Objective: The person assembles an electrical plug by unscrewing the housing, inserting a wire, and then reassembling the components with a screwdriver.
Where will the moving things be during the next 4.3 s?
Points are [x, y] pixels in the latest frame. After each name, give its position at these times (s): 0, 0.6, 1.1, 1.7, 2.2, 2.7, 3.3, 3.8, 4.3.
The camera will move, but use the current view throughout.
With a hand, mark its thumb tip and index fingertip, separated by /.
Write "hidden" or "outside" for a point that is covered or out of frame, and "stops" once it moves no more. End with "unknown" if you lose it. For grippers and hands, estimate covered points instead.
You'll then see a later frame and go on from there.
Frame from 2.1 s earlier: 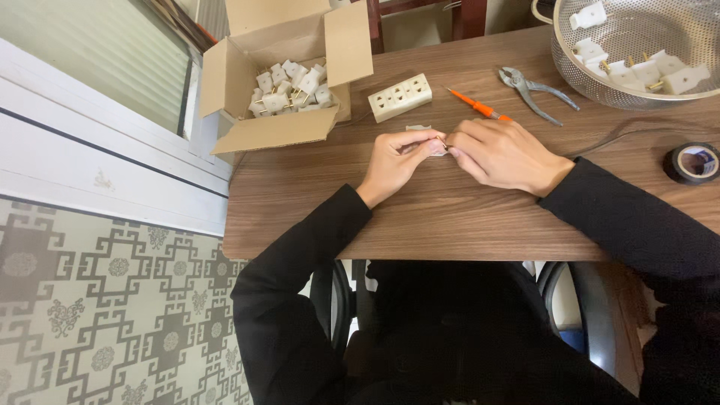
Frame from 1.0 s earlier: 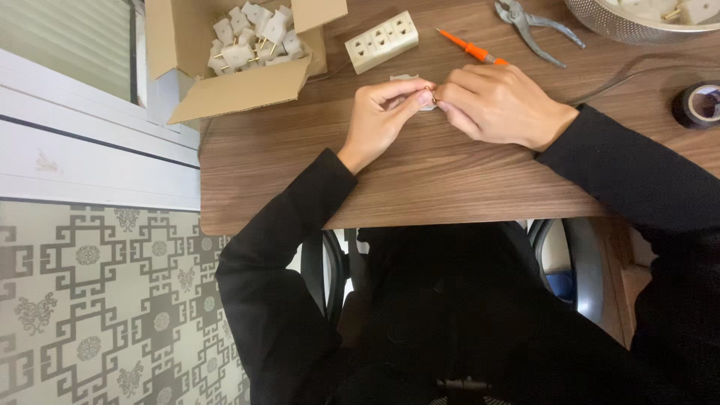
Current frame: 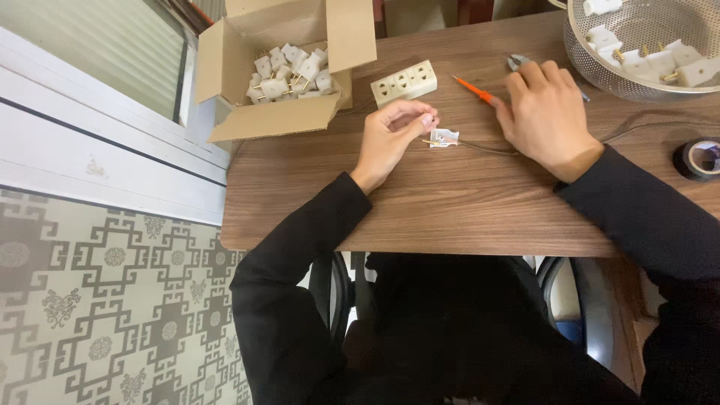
orange screwdriver: [481, 94] [486, 78] [477, 88] [469, 103] [470, 102] [470, 107] [482, 86] stops
brass plug pin: [433, 115] [414, 101] [412, 97] [409, 97] [410, 96] [412, 97] hidden hidden hidden
left hand: [433, 121]/[433, 114] [418, 110]/[420, 94] [416, 108]/[417, 91] [409, 103]/[413, 89] [412, 106]/[413, 92] [414, 106]/[418, 95] [414, 110]/[417, 94] [424, 133]/[420, 129] [437, 138]/[435, 136]
right hand: [492, 98]/[512, 93] [504, 91]/[512, 80] [500, 91]/[499, 85] [493, 102]/[490, 95] [490, 101]/[488, 94] [476, 111]/[484, 102] [501, 81]/[501, 84] [496, 88]/[497, 84] [495, 90]/[502, 88]

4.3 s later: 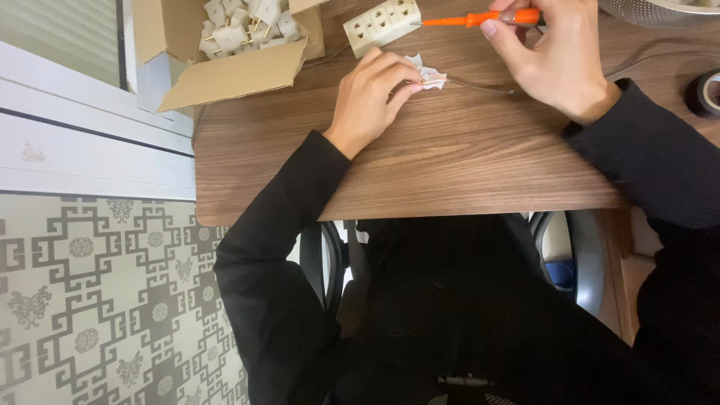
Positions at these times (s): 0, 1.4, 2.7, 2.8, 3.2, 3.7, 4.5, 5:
orange screwdriver: [475, 19] [476, 41] [470, 41] stops
brass plug pin: [421, 82] [402, 58] [402, 57] [404, 59] stops
brown electrical cord: [621, 70] [619, 56] [629, 51] [629, 51] [630, 48] [629, 49] [625, 52] [623, 54]
left hand: [421, 86]/[418, 83] [410, 65]/[405, 48] [408, 66]/[409, 42] stops
right hand: [488, 20]/[496, 17] [486, 37]/[499, 36] [488, 30]/[497, 28] [487, 33]/[496, 28] [481, 44]/[489, 39] [480, 47]/[473, 37] [484, 46]/[493, 11] [488, 32]/[496, 17]

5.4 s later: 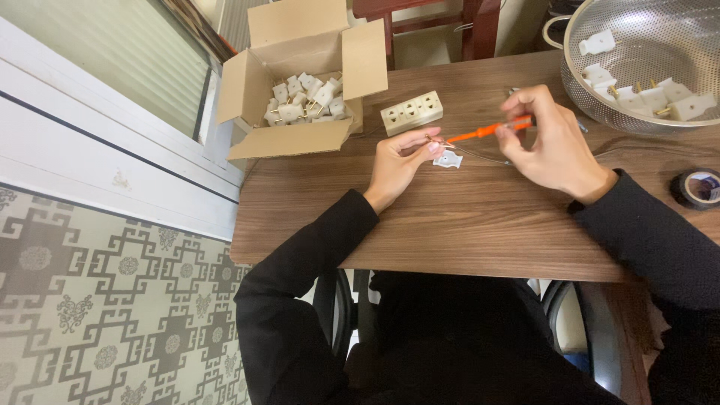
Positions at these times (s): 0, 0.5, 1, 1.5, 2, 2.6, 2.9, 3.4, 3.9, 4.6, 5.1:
brass plug pin: [436, 141] [436, 140] [436, 140] [435, 141] [435, 138] [437, 142] [436, 148] [426, 138] [444, 155] [450, 161] [452, 155]
left hand: [436, 145]/[439, 131] [435, 145]/[438, 131] [436, 145]/[438, 132] [435, 143]/[439, 133] [437, 143]/[438, 128] [441, 146]/[442, 134] [446, 153]/[448, 137] [436, 141]/[432, 123] [452, 165]/[450, 134] [453, 164]/[453, 152] [454, 163]/[456, 142]
right hand: [501, 132]/[508, 111] [503, 125]/[507, 116] [501, 128]/[507, 113] [507, 127]/[509, 118] [502, 135]/[501, 122] [485, 135]/[490, 131] [465, 163]/[464, 155] stops

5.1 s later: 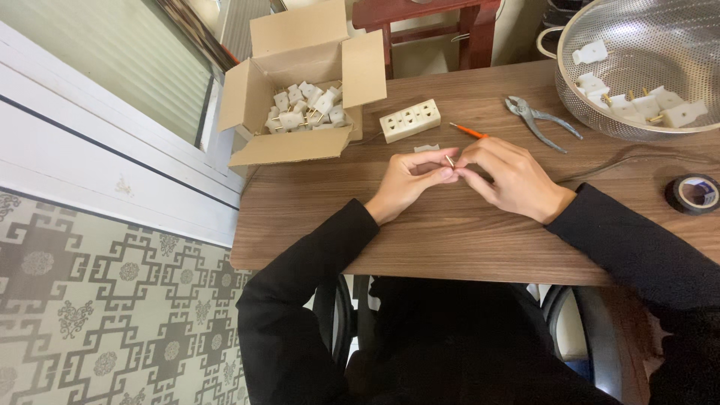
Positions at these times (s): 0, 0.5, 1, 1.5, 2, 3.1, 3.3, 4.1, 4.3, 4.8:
right hand: [460, 170]/[459, 166] [460, 170]/[460, 166] [457, 173]/[459, 172] [459, 171]/[467, 178] [459, 171]/[464, 175] [460, 172]/[469, 178] stops

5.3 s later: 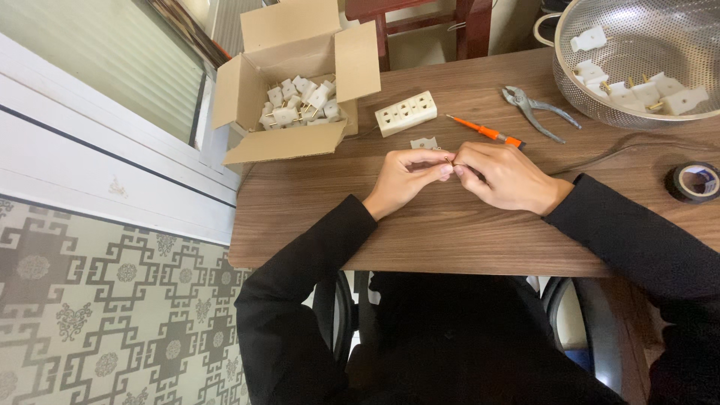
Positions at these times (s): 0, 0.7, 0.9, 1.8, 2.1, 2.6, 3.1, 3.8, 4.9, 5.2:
orange screwdriver: [485, 130] [485, 130] [485, 130] [485, 130] [485, 130] [483, 131] [484, 117] [461, 126] [461, 128] [462, 132]
brass plug pin: [451, 162] [452, 162] [452, 163] [449, 156] [437, 147] [430, 139] [422, 132] [407, 120] [411, 125] [412, 127]
left hand: [451, 168]/[452, 151] [450, 167]/[451, 152] [450, 168]/[451, 154] [445, 158]/[449, 147] [438, 150]/[441, 139] [428, 143]/[434, 128] [423, 140]/[428, 123] [409, 130]/[414, 113] [412, 131]/[413, 119] [414, 132]/[415, 120]
right hand: [457, 168]/[467, 175] [455, 167]/[467, 175] [456, 168]/[468, 176] [456, 160]/[457, 162] [497, 130]/[506, 122] [504, 142]/[517, 135] [508, 127]/[518, 124] [489, 127]/[488, 121] [481, 129]/[479, 124] [481, 134]/[478, 126]

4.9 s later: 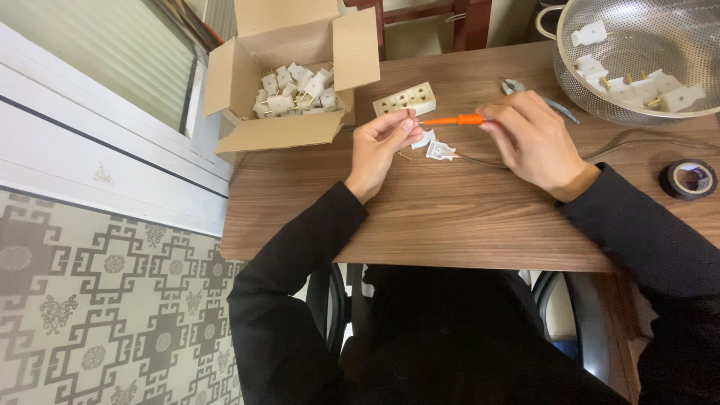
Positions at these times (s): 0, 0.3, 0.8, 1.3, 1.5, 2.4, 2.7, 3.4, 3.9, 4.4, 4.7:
orange screwdriver: [464, 119] [464, 123] [467, 129] [467, 128] [467, 129] [467, 129] [468, 131] [476, 117] [487, 113] [481, 117] [471, 114]
brass plug pin: [411, 116] [411, 118] [414, 119] [413, 118] [413, 118] [413, 119] [414, 119] [411, 112] [405, 133] [402, 149] hidden
brown electrical cord: [601, 151] [601, 151] [601, 151] [601, 151] [601, 151] [601, 151] [601, 151] [601, 151] [601, 151] [601, 151] [584, 155]
left hand: [411, 122]/[413, 110] [413, 123]/[414, 111] [416, 126]/[418, 115] [415, 125]/[416, 114] [415, 125]/[416, 113] [415, 125]/[416, 113] [415, 126]/[416, 114] [410, 119]/[411, 106] [396, 136]/[410, 131] [398, 148]/[404, 143] [439, 158]/[435, 129]
right hand: [482, 121]/[480, 117] [482, 127]/[479, 118] [474, 135]/[475, 123] [474, 134]/[475, 124] [473, 136]/[475, 123] [474, 136]/[475, 125] [475, 136]/[475, 127] [486, 122]/[487, 113] [496, 125]/[506, 119] [494, 127]/[508, 123] [455, 163]/[456, 148]

